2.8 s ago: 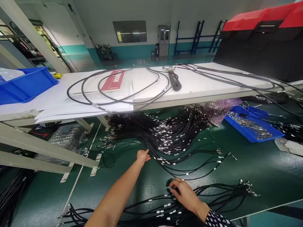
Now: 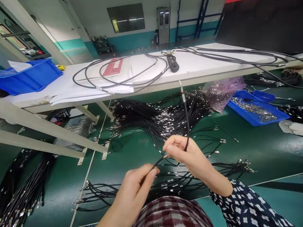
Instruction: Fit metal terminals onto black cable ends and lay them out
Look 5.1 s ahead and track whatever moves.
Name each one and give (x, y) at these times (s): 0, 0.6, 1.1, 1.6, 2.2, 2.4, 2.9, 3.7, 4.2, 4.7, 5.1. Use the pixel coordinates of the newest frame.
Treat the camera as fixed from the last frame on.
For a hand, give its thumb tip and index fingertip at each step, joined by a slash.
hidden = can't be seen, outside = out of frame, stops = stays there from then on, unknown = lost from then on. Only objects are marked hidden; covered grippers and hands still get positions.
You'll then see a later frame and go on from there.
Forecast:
black cable with metal terminals: (187, 126) (169, 136) (156, 139) (158, 159) (153, 157) (154, 160) (155, 163) (157, 161) (164, 175) (163, 174) hidden
left hand: (156, 172)/(161, 181) (162, 166)/(167, 170) (140, 145)/(145, 155) (135, 138)/(138, 131) (151, 147)/(149, 150) (149, 142)/(149, 153) (153, 145)/(151, 159) (160, 156)/(160, 160) unknown
right hand: (166, 145)/(167, 153) (159, 149)/(166, 158) (165, 150)/(166, 166) (165, 168)/(169, 186) (154, 159)/(151, 165) (157, 163)/(152, 169) (157, 165)/(154, 173) (158, 166)/(155, 175) (260, 147)/(261, 151) (210, 154)/(211, 157) (165, 160)/(166, 161)

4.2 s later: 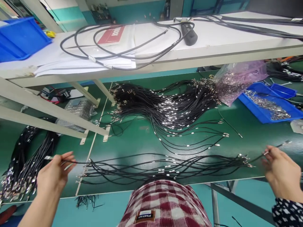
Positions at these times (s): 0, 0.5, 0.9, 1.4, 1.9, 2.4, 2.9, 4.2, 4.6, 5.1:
black cable with metal terminals: hidden hidden hidden (170, 151) (189, 153) (145, 157) (152, 152) (157, 159) (152, 162) (155, 159)
right hand: (269, 145)/(267, 148) (211, 146)/(210, 149) (164, 148)/(165, 149) (188, 165)/(182, 166) (231, 142)/(225, 145) (146, 151)/(143, 144) (151, 147)/(150, 142) (157, 145)/(166, 159) (159, 147)/(166, 161) (155, 150)/(165, 165)

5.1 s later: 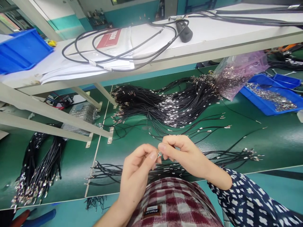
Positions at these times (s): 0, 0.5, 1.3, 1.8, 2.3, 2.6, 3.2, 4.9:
black cable with metal terminals: (159, 155) (159, 155) (166, 157) (169, 157) (169, 141) (152, 151) (164, 153) (123, 173)
right hand: (159, 146)/(169, 161) (159, 145)/(168, 161) (199, 131)/(198, 134) (218, 139)/(221, 140) (168, 150)/(164, 152) (154, 169)/(152, 173) (163, 133)/(170, 149) unknown

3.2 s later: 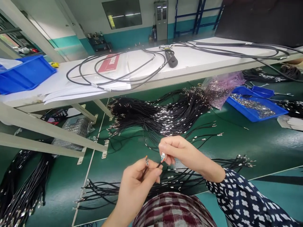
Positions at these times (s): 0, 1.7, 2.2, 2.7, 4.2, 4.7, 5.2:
black cable with metal terminals: (159, 165) (119, 192) (147, 183) hidden hidden hidden hidden
black cable with metal terminals: hidden hidden hidden hidden (182, 167) (171, 142) (170, 145)
left hand: (160, 167)/(158, 176) (53, 189)/(59, 188) (70, 192)/(72, 193) (134, 158)/(134, 158) (89, 168)/(99, 166) (159, 170)/(164, 183) (161, 175)/(167, 182)

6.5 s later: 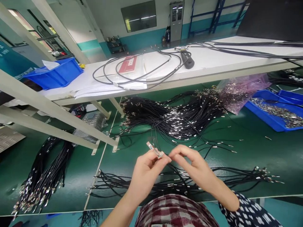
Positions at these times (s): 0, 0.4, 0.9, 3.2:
black cable with metal terminals: (168, 159) (174, 166) (172, 156) (173, 178)
left hand: (168, 157)/(171, 161) (176, 168)/(174, 162) (176, 158)/(171, 167) (100, 158)/(98, 161)
right hand: (172, 158)/(169, 163) (163, 150)/(164, 157) (169, 143)/(164, 151) (258, 157)/(261, 156)

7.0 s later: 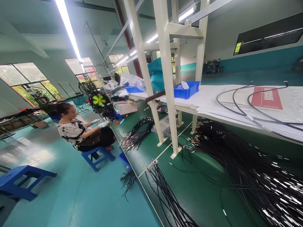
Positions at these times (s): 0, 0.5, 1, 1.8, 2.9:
black cable with metal terminals: hidden outside outside outside (260, 220)

